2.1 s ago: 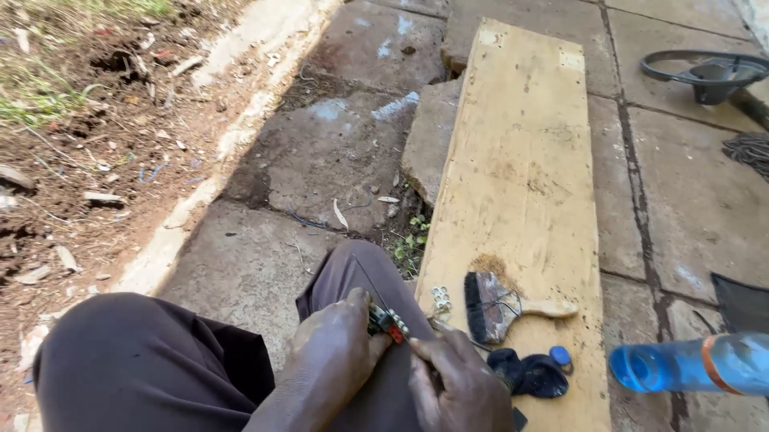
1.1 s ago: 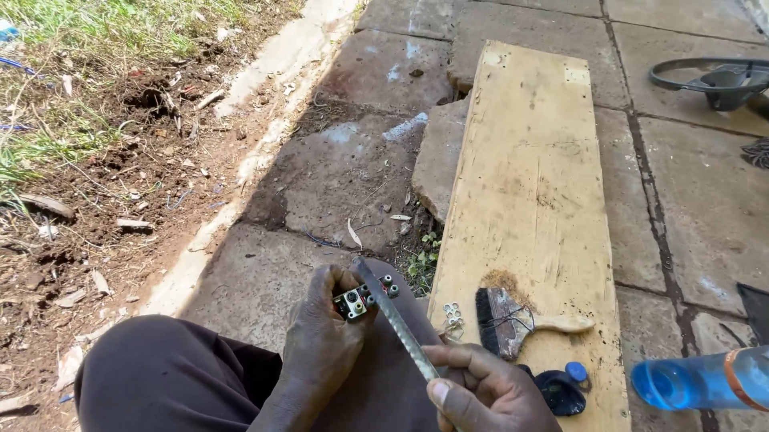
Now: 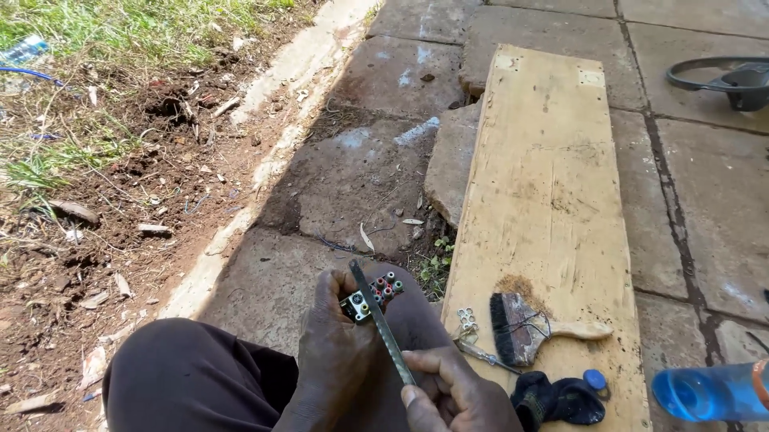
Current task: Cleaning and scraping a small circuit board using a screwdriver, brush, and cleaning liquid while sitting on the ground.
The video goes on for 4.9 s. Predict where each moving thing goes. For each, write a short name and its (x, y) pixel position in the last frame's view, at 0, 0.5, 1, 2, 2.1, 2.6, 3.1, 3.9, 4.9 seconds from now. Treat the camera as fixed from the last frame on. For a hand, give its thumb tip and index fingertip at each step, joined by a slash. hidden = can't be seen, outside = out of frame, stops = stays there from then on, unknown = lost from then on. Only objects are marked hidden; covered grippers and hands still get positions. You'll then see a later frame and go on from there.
small green circuit board with connectors: (368, 299) (366, 300) (363, 301) (377, 315) (377, 313) (372, 316) (377, 307) (370, 313) (371, 318)
hacksaw blade: (383, 326) (380, 310) (373, 295) (384, 311) (382, 309) (396, 337) (432, 278) (390, 293) hidden
left hand: (382, 313)/(357, 294) (382, 318)/(356, 296) (384, 312)/(355, 298) (378, 330)/(362, 310) (377, 329)/(361, 308) (374, 324)/(358, 310) (365, 315)/(359, 300) (388, 326)/(363, 311) (381, 333)/(362, 317)
right hand: (413, 397)/(402, 363) (397, 375)/(393, 346) (402, 358)/(397, 326) (422, 383)/(413, 350) (420, 381)/(410, 350) (427, 389)/(416, 355) (454, 349)/(451, 317) (431, 361)/(424, 337) (415, 372)/(406, 353)

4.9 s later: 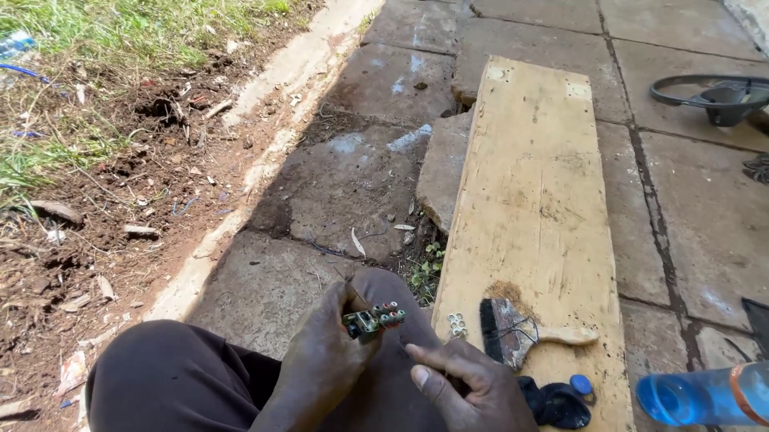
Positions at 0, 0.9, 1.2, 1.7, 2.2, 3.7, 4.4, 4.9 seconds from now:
small green circuit board with connectors: (373, 320) (380, 320) (371, 317) (364, 312) (365, 352) (368, 353) (366, 328) (362, 324)
hacksaw blade: hidden (430, 325) (412, 337) (402, 339) (424, 325) hidden (489, 339) (401, 311)
left hand: (382, 336)/(364, 319) (399, 342)/(374, 321) (394, 334)/(368, 318) (386, 326)/(359, 316) (384, 346)/(367, 319) (384, 350)/(365, 328) (387, 330)/(359, 313) (382, 331)/(356, 311)
right hand: (417, 376)/(408, 357) (457, 377)/(433, 346) (452, 409)/(427, 357) (438, 408)/(416, 357) (481, 365)/(467, 345) (454, 349)/(438, 333) (504, 353)/(472, 325) (451, 391)/(440, 338)

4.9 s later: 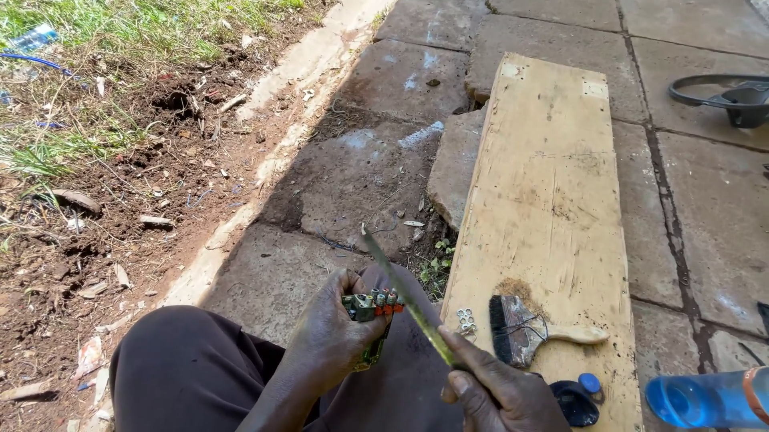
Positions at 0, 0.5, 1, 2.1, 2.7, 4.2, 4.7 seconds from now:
small green circuit board with connectors: (373, 317) (373, 319) (371, 332) (372, 338) (375, 323) (372, 314) (390, 321)
hacksaw blade: (411, 305) (391, 309) (389, 303) (388, 302) (430, 273) (405, 313) (432, 331)
right hand: (459, 385)/(449, 332) (454, 379)/(432, 330) (455, 363)/(439, 323) (447, 360)/(432, 320) (477, 348)/(469, 317) (458, 383)/(436, 337) (476, 392)/(465, 356)

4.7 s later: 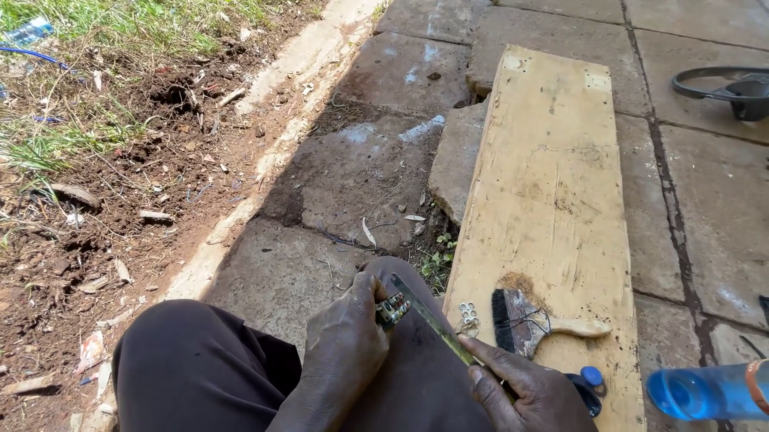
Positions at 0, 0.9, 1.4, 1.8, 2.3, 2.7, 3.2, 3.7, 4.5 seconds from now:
small green circuit board with connectors: (392, 311) (402, 337) (401, 321) (399, 311) (390, 297) (387, 298) (395, 298) (430, 316) (423, 319)
hacksaw blade: (434, 322) (445, 361) (438, 346) (433, 345) (455, 331) (436, 334) (473, 335) (466, 340) hidden
left hand: (382, 321)/(379, 300) (413, 385)/(394, 302) (416, 365)/(392, 293) (417, 354)/(390, 283) (412, 335)/(375, 263) (421, 335)/(377, 265) (417, 338)/(382, 265) (437, 354)/(416, 277) (439, 358)/(417, 279)
right hand: (477, 381)/(466, 346) (489, 421)/(478, 379) (468, 416)/(462, 362) (463, 412)/(451, 358) (483, 400)/(475, 349) (473, 395)/(455, 354) (508, 390)/(488, 353) (500, 362)/(482, 371) (526, 429)/(537, 404)

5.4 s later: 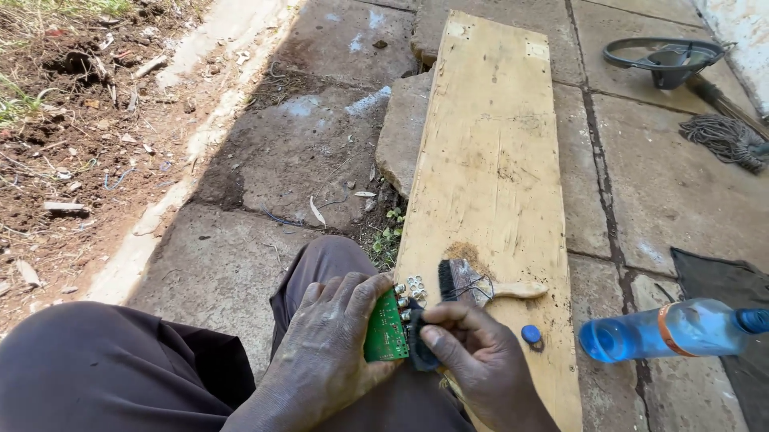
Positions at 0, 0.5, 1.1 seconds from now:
small green circuit board with connectors: (387, 324) (375, 335) (383, 344)
black cloth: (421, 340) (370, 342) (368, 341)
left hand: (395, 362)/(387, 278) (379, 374)/(376, 289) (371, 359)/(371, 287)
right hand: (432, 340)/(429, 327) (402, 342)/(400, 321) (398, 322)/(392, 325)

